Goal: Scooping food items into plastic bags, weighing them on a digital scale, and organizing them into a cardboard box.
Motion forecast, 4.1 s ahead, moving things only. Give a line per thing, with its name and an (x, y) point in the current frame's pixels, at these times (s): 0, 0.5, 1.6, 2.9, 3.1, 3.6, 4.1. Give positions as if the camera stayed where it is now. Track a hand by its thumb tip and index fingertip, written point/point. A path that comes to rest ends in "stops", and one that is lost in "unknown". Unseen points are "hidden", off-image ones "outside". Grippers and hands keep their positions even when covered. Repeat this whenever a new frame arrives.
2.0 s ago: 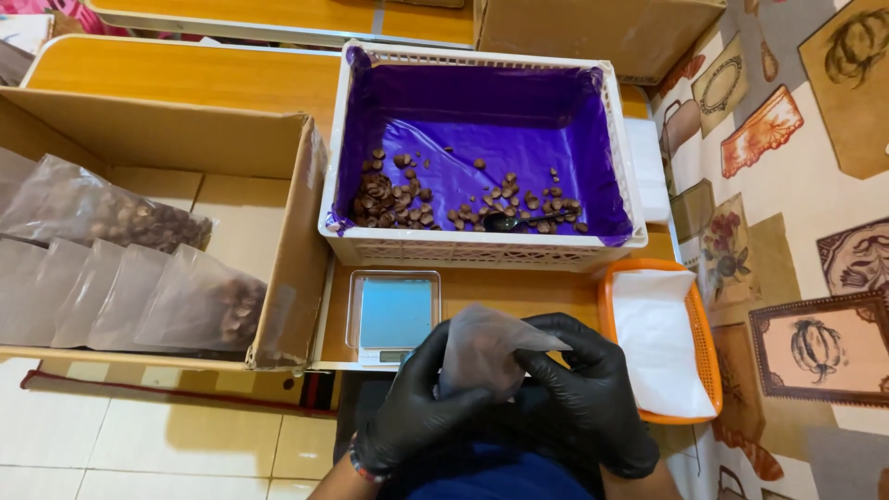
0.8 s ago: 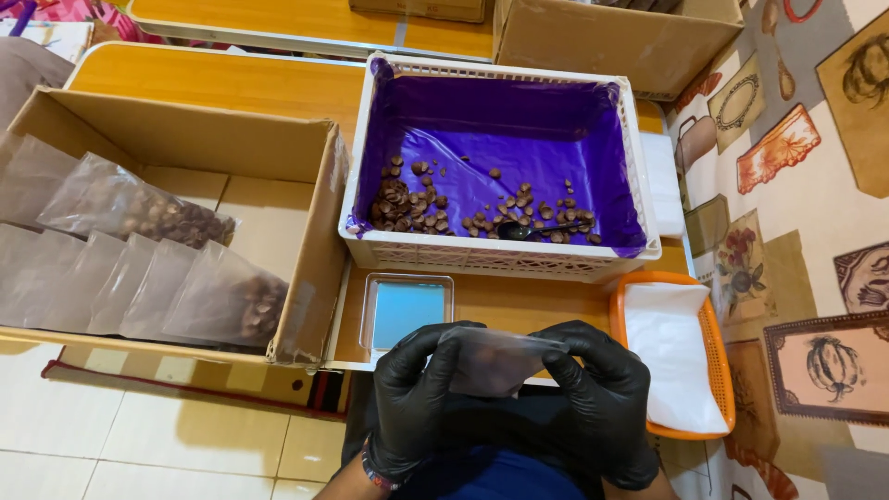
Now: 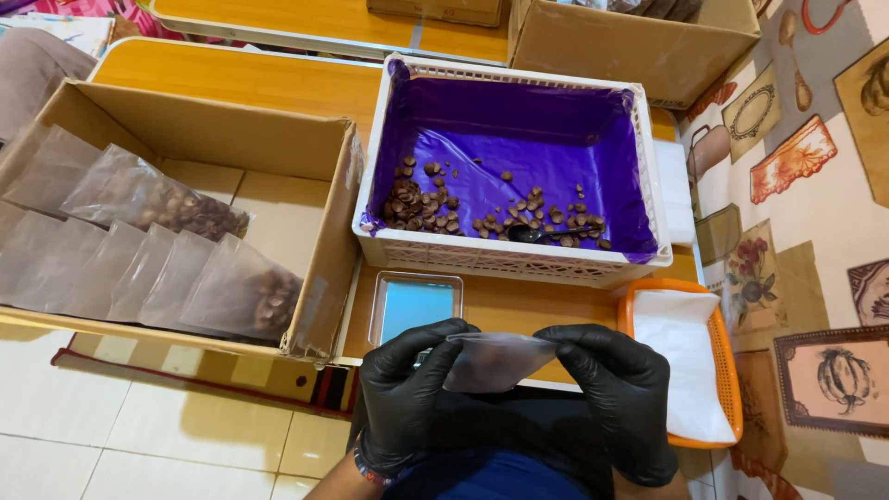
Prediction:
translucent plastic bag filled with brown pieces: (495, 361) (488, 358) (492, 368) (503, 380) (500, 379) (505, 359) (476, 317)
left hand: (454, 343)/(456, 333) (419, 328)/(461, 306) (505, 391)/(517, 351) (519, 415)/(504, 384) (518, 413)/(507, 384) (517, 406)/(507, 362) (485, 380)/(469, 336)
right hand: (556, 348)/(554, 336) (546, 334)/(543, 322) (472, 336)/(485, 304) (473, 322)/(513, 322) (472, 313)/(508, 314) (484, 287)/(517, 293) (506, 241)/(493, 219)

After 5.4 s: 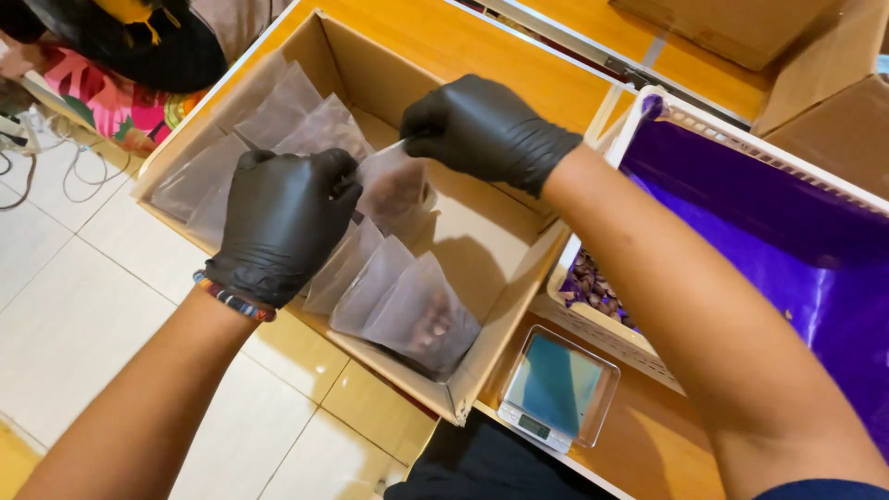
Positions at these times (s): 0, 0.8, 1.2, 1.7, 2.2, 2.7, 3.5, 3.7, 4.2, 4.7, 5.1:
translucent plastic bag filled with brown pieces: (393, 187) (373, 191) (368, 186) (362, 178) (358, 178) (335, 193) stops
left hand: (338, 184)/(342, 197) (318, 134)/(278, 128) (302, 127)/(289, 133) (303, 123)/(291, 139) (311, 148)/(298, 147) (344, 188)/(328, 173) (268, 269)/(260, 256) (297, 288)/(287, 285) (251, 240)/(247, 243) (263, 252)/(264, 258) (271, 261)/(262, 259)
right hand: (413, 148)/(414, 144) (416, 140)/(418, 117) (439, 246)/(408, 246) (422, 266)/(396, 247) (420, 253)/(403, 234) (428, 208)/(422, 209) (417, 242)/(363, 229) (390, 221)/(351, 211) (376, 225)/(341, 244) (325, 179)/(297, 170) (282, 165)/(229, 121)

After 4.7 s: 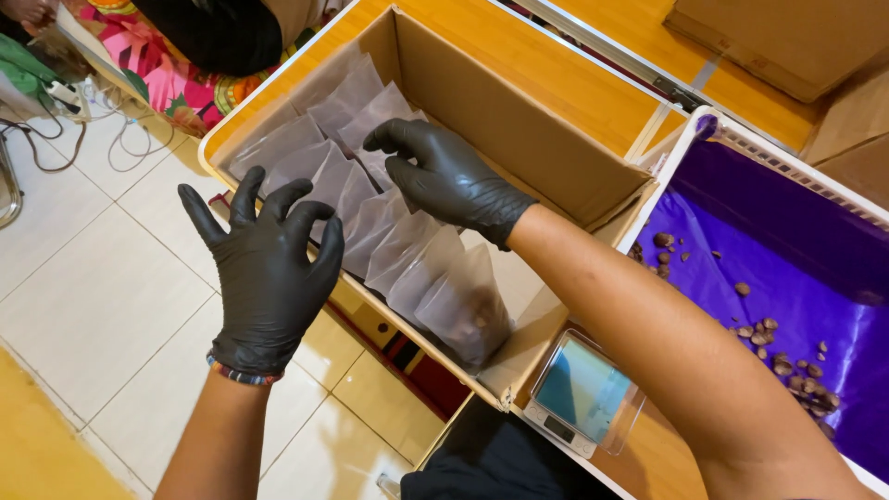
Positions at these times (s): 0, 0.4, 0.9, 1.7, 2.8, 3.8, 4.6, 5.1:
left hand: (328, 222)/(328, 227) (334, 231)/(326, 228) (275, 139)/(240, 102) (358, 110)/(372, 78) (400, 121)/(388, 117) outside outside outside
right hand: (393, 158)/(366, 149) (353, 142)/(308, 97) (367, 112)/(319, 74) (610, 138)/(585, 104) (685, 239)/(663, 202) outside outside outside

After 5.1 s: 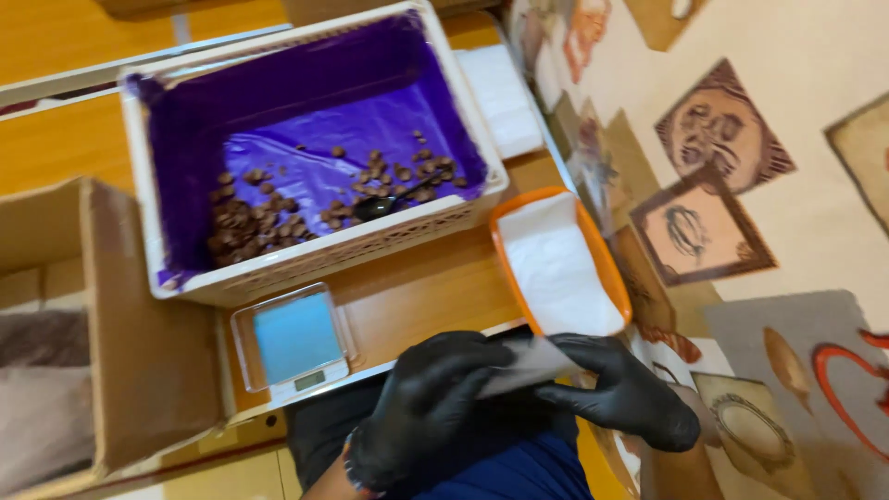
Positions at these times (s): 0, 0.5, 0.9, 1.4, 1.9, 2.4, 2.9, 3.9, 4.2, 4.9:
empty translucent plastic bag: (528, 365) (385, 392) (383, 380) (388, 400) (402, 431) (395, 412) (414, 367) (414, 309) (393, 361) (380, 372)
left hand: (490, 372)/(507, 355) (331, 391)/(336, 371) (314, 384)/(322, 370) (363, 403)/(330, 360) (404, 386)/(384, 385) (395, 385)/(390, 397) (381, 383)/(381, 402) (333, 362)/(297, 316) (400, 369)/(375, 317) (344, 374)/(347, 351)
right hand: (537, 395)/(524, 348) (450, 374)/(456, 368) (454, 337)/(448, 334) (419, 373)/(415, 364) (415, 375)/(419, 374) (410, 372)/(415, 366) (449, 322)/(445, 303) (486, 315)/(452, 290) (427, 344)/(400, 331) (442, 356)/(423, 310)

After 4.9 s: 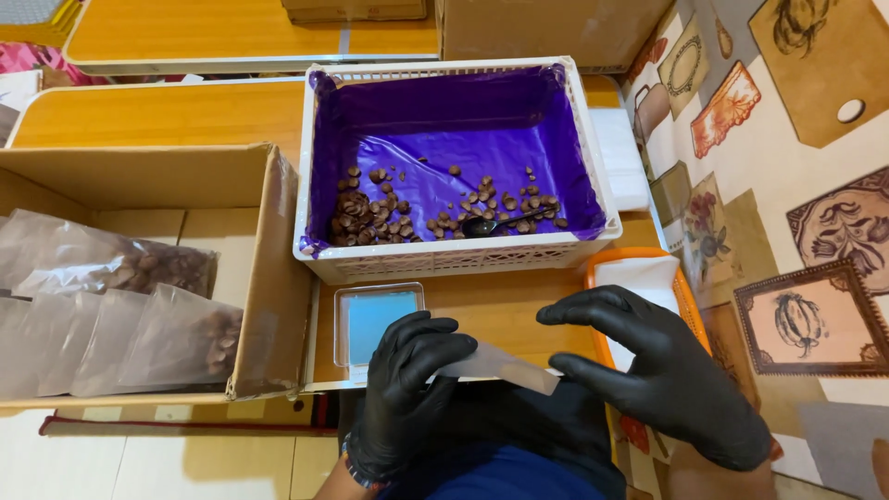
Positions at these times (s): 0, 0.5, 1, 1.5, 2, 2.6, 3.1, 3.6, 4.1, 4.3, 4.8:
empty translucent plastic bag: (497, 367) (496, 359) (477, 368) (480, 361) (484, 365) (484, 325) (490, 334) (476, 333) (475, 331) (475, 337) (471, 328)
left hand: (454, 363)/(465, 342) (460, 373)/(476, 346) (444, 363)/(458, 335) (443, 363)/(453, 346) (451, 376)/(465, 349) (512, 375)/(489, 329) (454, 355)/(469, 314) (436, 351)/(429, 354) (445, 342)/(433, 355) (444, 350)/(436, 356) (449, 346)/(439, 344)
right hand: (555, 366)/(545, 319) (532, 368)/(519, 329) (529, 382)/(521, 351) (536, 362)/(522, 343) (520, 372)/(509, 337) (513, 335)/(506, 318) (527, 332)/(524, 314) (520, 349)/(534, 329) (517, 340)/(531, 356) (515, 359)/(530, 353) (520, 340)/(527, 339)

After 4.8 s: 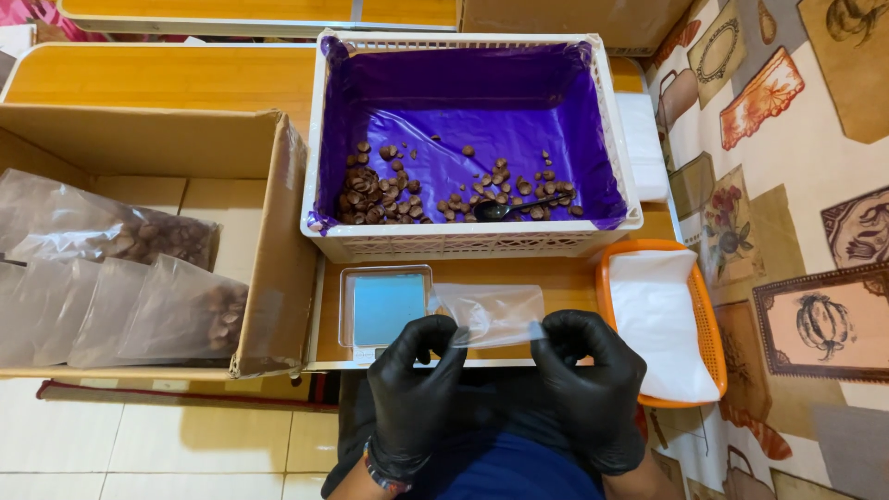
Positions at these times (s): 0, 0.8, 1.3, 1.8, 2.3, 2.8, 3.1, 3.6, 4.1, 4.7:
empty translucent plastic bag: (489, 315) (502, 393) (496, 370) (474, 358) (492, 379) (489, 361) (504, 342) (513, 355) (503, 367) (502, 414)
left hand: (465, 332)/(455, 331) (460, 394)/(461, 393) (449, 338)/(452, 362) (452, 357)/(442, 382) (455, 357)/(445, 393) (447, 336)/(429, 380) (471, 356)/(477, 344) (484, 337)/(480, 336) (476, 346)/(472, 347) (480, 355)/(469, 348)
right hand: (538, 331)/(546, 330) (563, 391)/(546, 400) (550, 369)/(542, 381) (527, 384)/(528, 397) (544, 369)/(544, 388) (531, 345)/(540, 370) (544, 313)/(564, 358) (540, 326)/(547, 351) (555, 344)/(544, 319) (535, 377)/(528, 362)

